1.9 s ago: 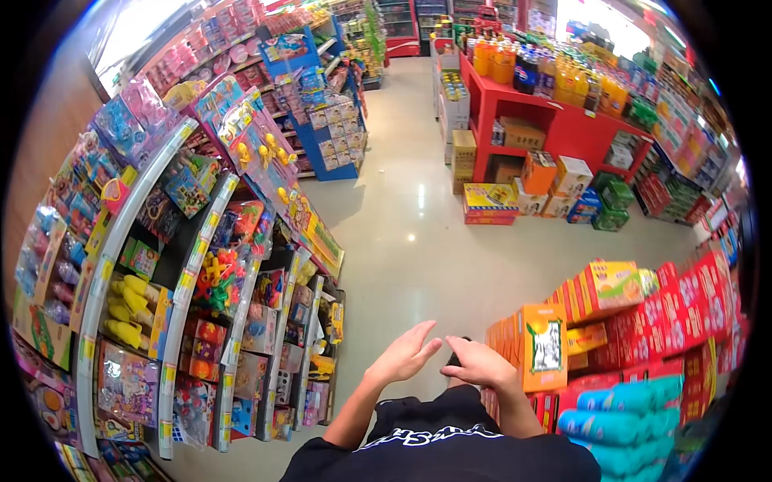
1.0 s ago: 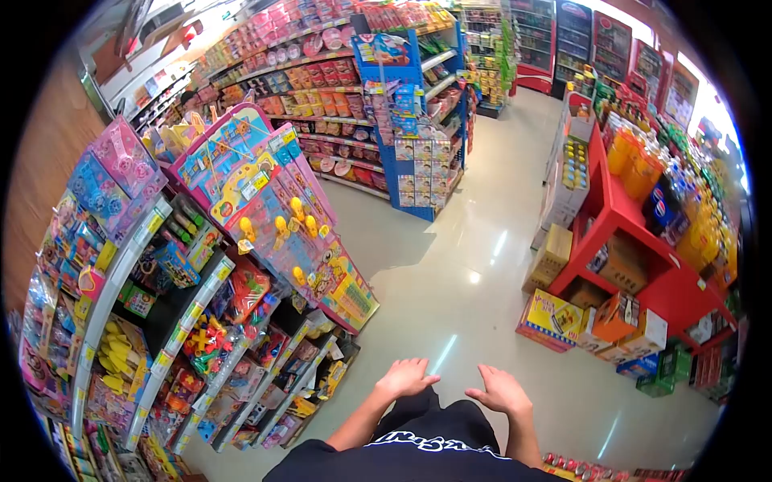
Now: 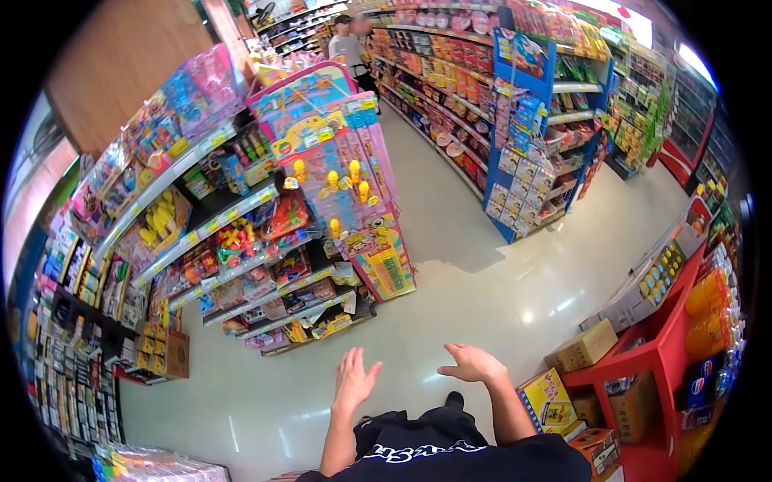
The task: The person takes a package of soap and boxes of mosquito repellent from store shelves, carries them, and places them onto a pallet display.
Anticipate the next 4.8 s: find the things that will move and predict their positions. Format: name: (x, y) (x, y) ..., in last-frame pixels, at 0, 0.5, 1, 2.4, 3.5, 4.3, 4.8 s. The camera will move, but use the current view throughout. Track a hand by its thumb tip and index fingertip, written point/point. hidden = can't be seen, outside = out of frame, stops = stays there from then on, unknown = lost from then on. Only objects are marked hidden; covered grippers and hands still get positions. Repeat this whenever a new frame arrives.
left hand: (379, 366)/(359, 351) (274, 388)/(264, 386) (213, 394)/(212, 396) (124, 327)/(128, 328) (132, 253)/(134, 255) (167, 218)/(170, 222) (179, 202)/(181, 205)
right hand: (441, 369)/(452, 348) (332, 389)/(339, 366) (241, 362)/(244, 347) (142, 315)/(147, 306) (149, 235)/(155, 232) (166, 184)/(172, 182) (181, 165)/(185, 164)

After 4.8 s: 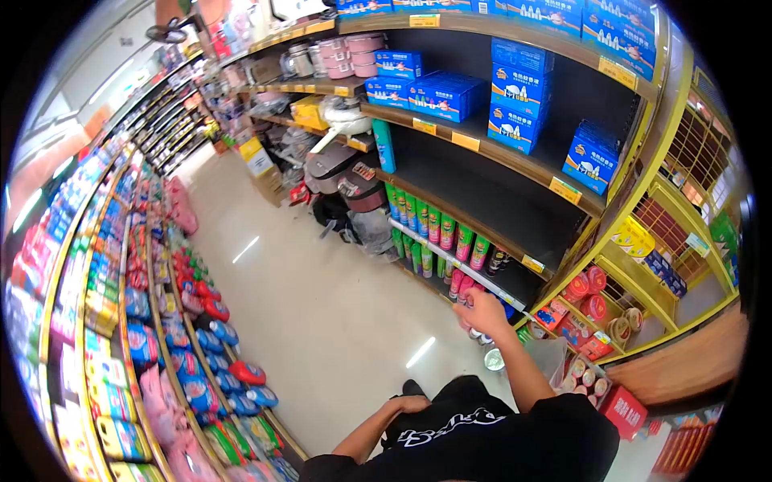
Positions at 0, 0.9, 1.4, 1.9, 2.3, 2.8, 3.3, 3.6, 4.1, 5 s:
blue mosquito repellent box with colorful bottles pictured: (439, 96) (439, 96) (434, 93) (472, 149) (548, 394) outside hidden hidden hidden hidden
left hand: (427, 412)/(432, 413) (410, 109)/(404, 95) (413, 96)/(405, 84) (445, 143)/(452, 122) (515, 353)/(564, 320) (603, 480)/(634, 461) unknown
right hand: (457, 309)/(467, 297) (452, 108)/(469, 101) (447, 105)/(461, 101) (476, 184)/(495, 186) (502, 440)/(507, 469) outside unknown

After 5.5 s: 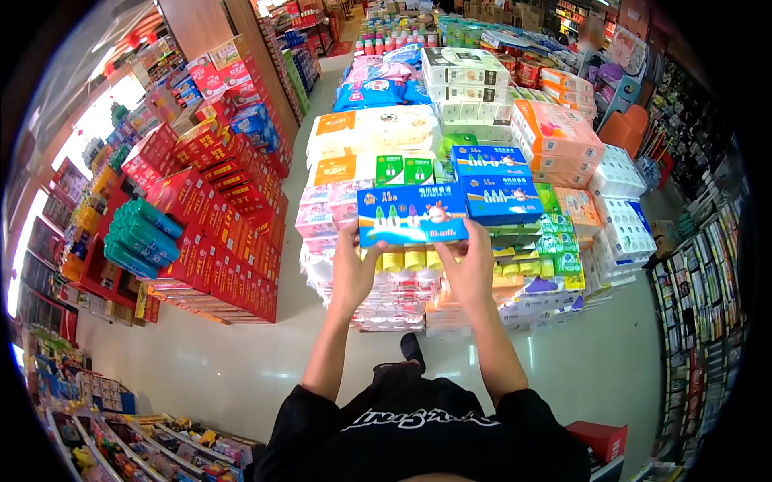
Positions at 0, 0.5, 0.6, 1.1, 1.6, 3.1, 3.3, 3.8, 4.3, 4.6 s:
blue mosquito repellent box with colorful bottles pictured: (413, 214) (412, 161) (412, 159) (413, 162) (422, 176) stops
left hand: (381, 245)/(360, 224) (387, 174)/(370, 164) (388, 172)/(371, 162) (394, 177)/(366, 164) (369, 377)/(350, 367) outside outside unknown
right hand: (438, 248)/(462, 220) (422, 193)/(449, 166) (419, 196)/(447, 166) (443, 244)/(449, 197) (394, 378)/(372, 350) unknown

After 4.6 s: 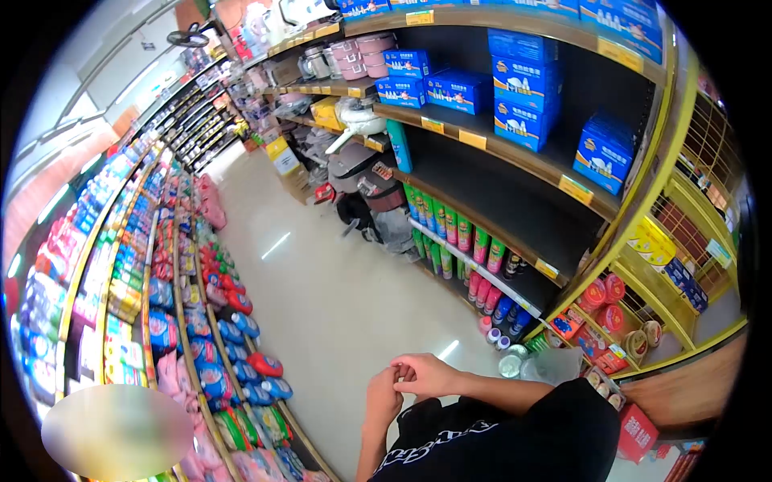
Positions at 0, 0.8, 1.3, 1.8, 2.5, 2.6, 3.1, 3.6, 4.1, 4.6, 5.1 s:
blue mosquito repellent box with white bottles pictured: (408, 64) (408, 64) (408, 61) (403, 65) (493, 290) (510, 350) outside hidden hidden hidden hidden
left hand: (400, 379)/(401, 369) (389, 134)/(385, 124) (389, 67)/(386, 65) (386, 68)/(387, 67) (438, 282)/(486, 232) (461, 332)/(511, 282) outside unknown
right hand: (396, 387)/(392, 365) (391, 138)/(406, 124) (408, 82)/(427, 71) (398, 84)/(415, 73) (449, 311)/(455, 371) (461, 355)/(457, 424) outside unknown

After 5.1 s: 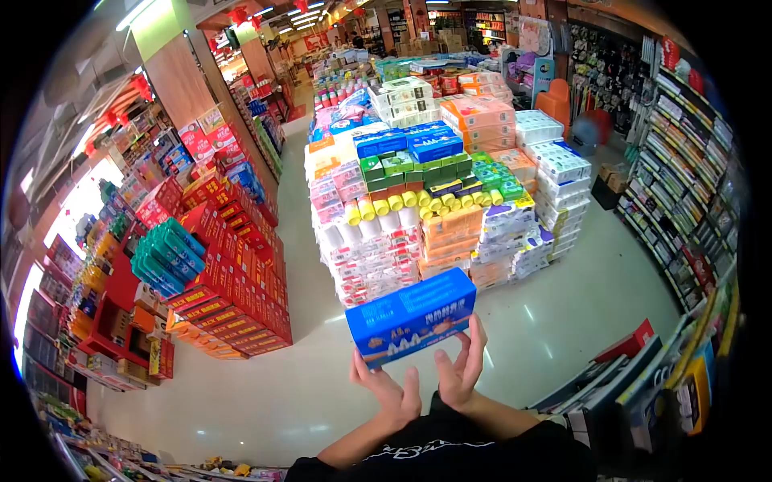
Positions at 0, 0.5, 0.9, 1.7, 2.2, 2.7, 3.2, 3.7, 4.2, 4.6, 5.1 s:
blue mosquito repellent box with white bottles pictured: (411, 317) (395, 191) (386, 155) (384, 157) stops
left hand: (411, 370)/(351, 351) (379, 212)/(357, 199) (374, 165)/(359, 162) (372, 170)/(358, 163) (373, 239)/(355, 242) (366, 469)/(353, 474) outside unknown
right hand: (439, 353)/(473, 317) (425, 204)/(433, 185) (412, 161)/(412, 150) (412, 154)/(411, 144) (394, 189)/(394, 182) (356, 439)/(347, 437) outside unknown

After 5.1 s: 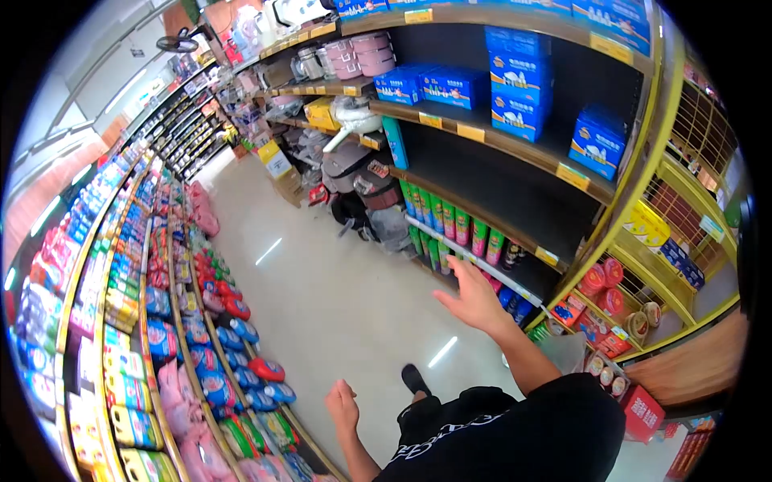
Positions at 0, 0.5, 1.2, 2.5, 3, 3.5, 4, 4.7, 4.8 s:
blue mosquito repellent box with white bottles pictured: (398, 88) (398, 88) (398, 88) (437, 325) outside hidden hidden hidden hidden
left hand: (342, 380)/(350, 392) (342, 211)/(340, 208) (383, 90)/(366, 84) (374, 296)/(421, 247) outside/(565, 458) unknown
right hand: (437, 294)/(451, 257) (404, 183)/(422, 166) (398, 100)/(415, 89) (395, 304)/(390, 387) outside unknown

